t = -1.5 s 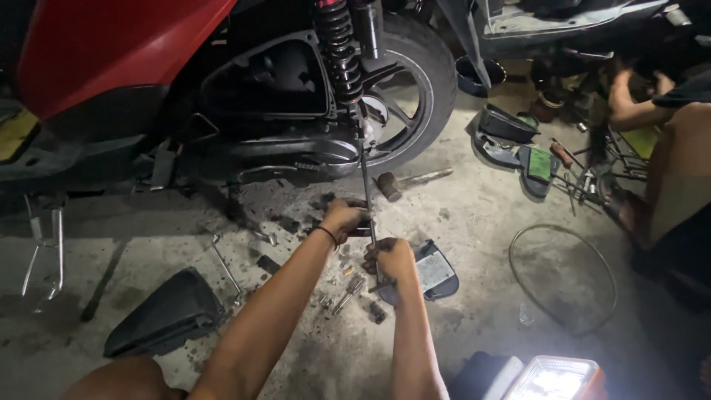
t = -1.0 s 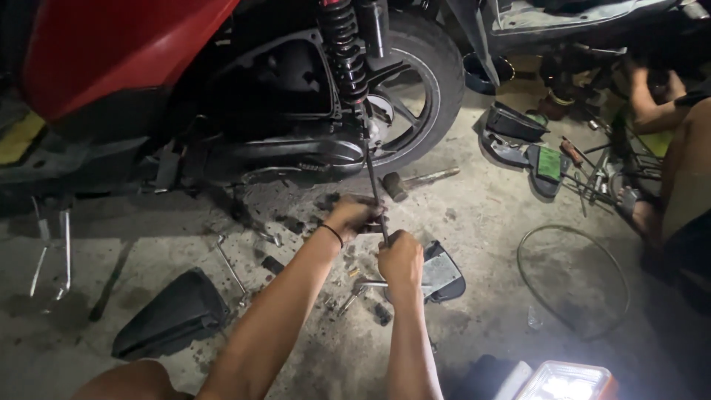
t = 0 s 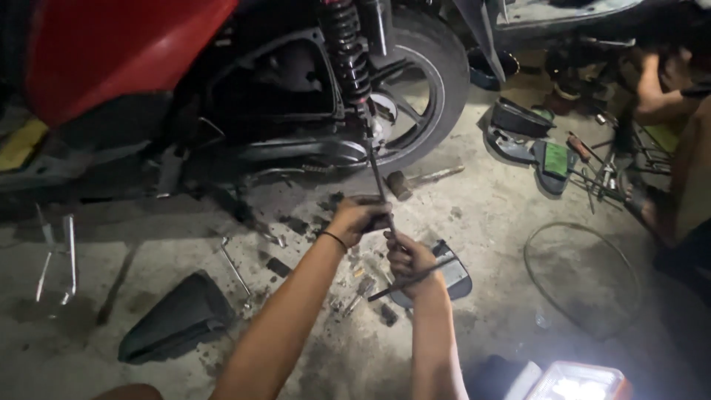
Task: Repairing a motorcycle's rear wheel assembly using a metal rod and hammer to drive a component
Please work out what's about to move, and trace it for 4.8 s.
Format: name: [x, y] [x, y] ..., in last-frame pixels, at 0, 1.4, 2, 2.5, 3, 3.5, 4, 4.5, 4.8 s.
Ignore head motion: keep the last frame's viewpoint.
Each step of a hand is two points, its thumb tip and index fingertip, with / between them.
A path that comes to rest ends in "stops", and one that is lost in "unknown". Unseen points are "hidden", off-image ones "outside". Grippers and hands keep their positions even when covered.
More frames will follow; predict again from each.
left hand: [397, 208]/[387, 204] [387, 209]/[380, 195] [385, 213]/[379, 202] [387, 204]/[383, 195] [389, 212]/[386, 214] [385, 204]/[382, 194] [389, 205]/[384, 200] [387, 202]/[384, 192] [381, 205]/[370, 189]
right hand: [395, 235]/[386, 233] [406, 248]/[397, 253] [376, 256]/[384, 237] [389, 246]/[395, 235] [390, 246]/[391, 269] [374, 251]/[384, 236] [394, 243]/[396, 256] [380, 253]/[387, 238] [385, 257]/[392, 243]

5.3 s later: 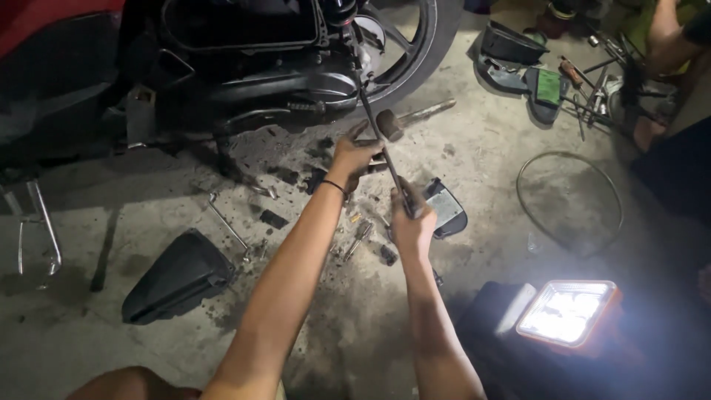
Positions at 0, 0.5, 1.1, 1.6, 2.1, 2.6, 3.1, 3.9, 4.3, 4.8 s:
long metal T-handle socket wrench: [384, 151] [375, 153] [372, 151] [380, 151] [368, 151] [375, 144] [382, 149] [381, 149] [378, 144] [388, 143]
left hand: [387, 145]/[369, 125] [378, 149]/[366, 132] [376, 146]/[368, 134] [383, 138]/[373, 126] [377, 148]/[365, 132] [392, 139]/[376, 126] [390, 144]/[369, 122] [374, 151]/[364, 135] [384, 143]/[376, 130] [395, 146]/[384, 133]
right hand: [394, 191]/[399, 180] [382, 195]/[380, 193] [374, 200]/[377, 190] [388, 192]/[387, 185] [371, 202]/[367, 191] [380, 188]/[389, 180] [400, 185]/[399, 184] [397, 186]/[402, 199] [376, 191]/[387, 171] [414, 175]/[404, 170]

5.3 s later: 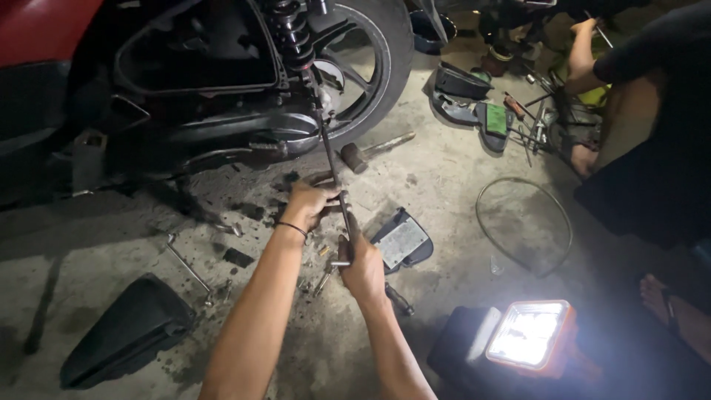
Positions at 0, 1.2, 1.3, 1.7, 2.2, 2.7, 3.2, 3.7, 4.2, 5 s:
right hand: [343, 240]/[348, 216] [360, 230]/[361, 234] [371, 229]/[374, 233] [341, 233]/[348, 217] [357, 231]/[356, 244] [340, 238]/[346, 224] [362, 235]/[368, 241] [347, 246]/[352, 215] [370, 226]/[355, 218] [378, 219]/[365, 219]

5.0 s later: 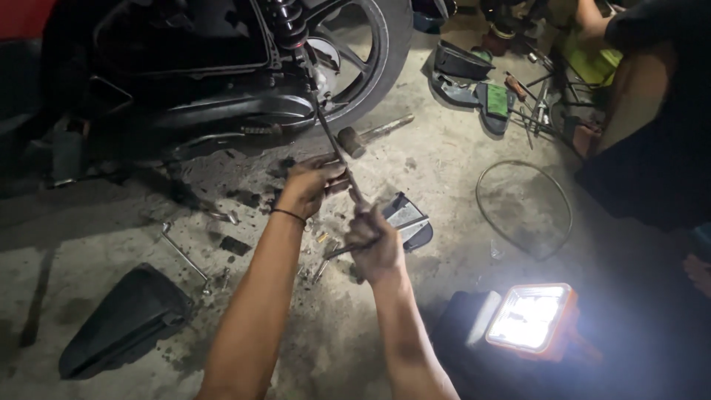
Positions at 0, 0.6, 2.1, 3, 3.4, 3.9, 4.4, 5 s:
long metal T-handle socket wrench: [344, 166] [335, 173] [330, 173] [331, 175] stops
left hand: [347, 165]/[338, 156] [318, 177]/[312, 168] [337, 173]/[326, 163] [330, 179]/[317, 165] [333, 174]/[324, 169] [348, 168]/[333, 155] [329, 179]/[323, 171] [341, 172]/[335, 162]
right hand: [376, 203]/[363, 203] [340, 233]/[348, 217] [345, 219]/[345, 233] [349, 223]/[349, 233] [338, 237]/[342, 223] [359, 207]/[360, 223] [341, 229]/[347, 210] [347, 225]/[352, 210]

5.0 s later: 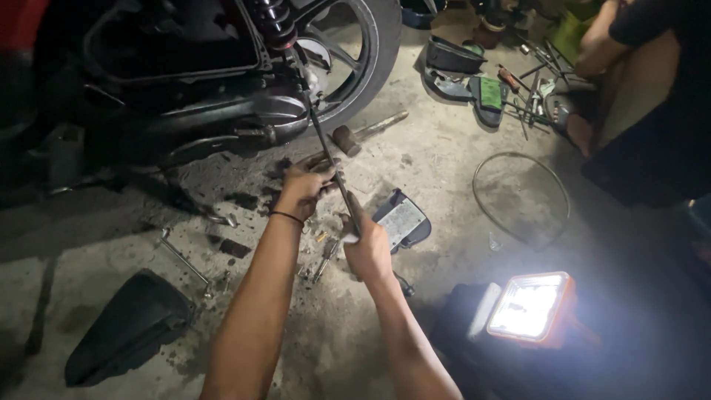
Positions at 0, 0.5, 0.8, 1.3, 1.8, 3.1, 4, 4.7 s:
right hand: [346, 222]/[350, 207] [353, 208]/[353, 213] [333, 216]/[333, 225] [341, 217]/[345, 199] [351, 208]/[351, 212] [354, 205]/[350, 195] [345, 218]/[350, 202] [357, 205]/[357, 204]

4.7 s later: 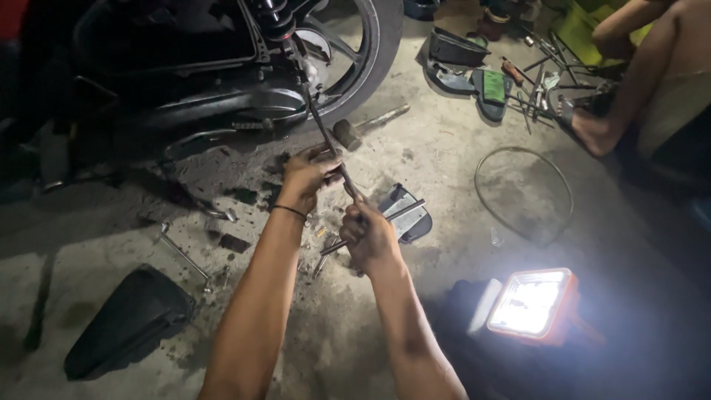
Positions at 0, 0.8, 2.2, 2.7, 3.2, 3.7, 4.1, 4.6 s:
left hand: [344, 158]/[330, 146] [337, 162]/[328, 151] [334, 166]/[328, 164] [340, 165]/[329, 152] [341, 163]/[328, 152] [342, 163]/[331, 153] [331, 168]/[323, 159] [341, 164]/[329, 153]
right hand: [356, 200]/[356, 198] [338, 211]/[339, 190] [329, 226]/[332, 213] [348, 210]/[346, 196] [352, 210]/[349, 200] [347, 208]/[348, 201] [325, 226]/[332, 228] [351, 209]/[345, 198]

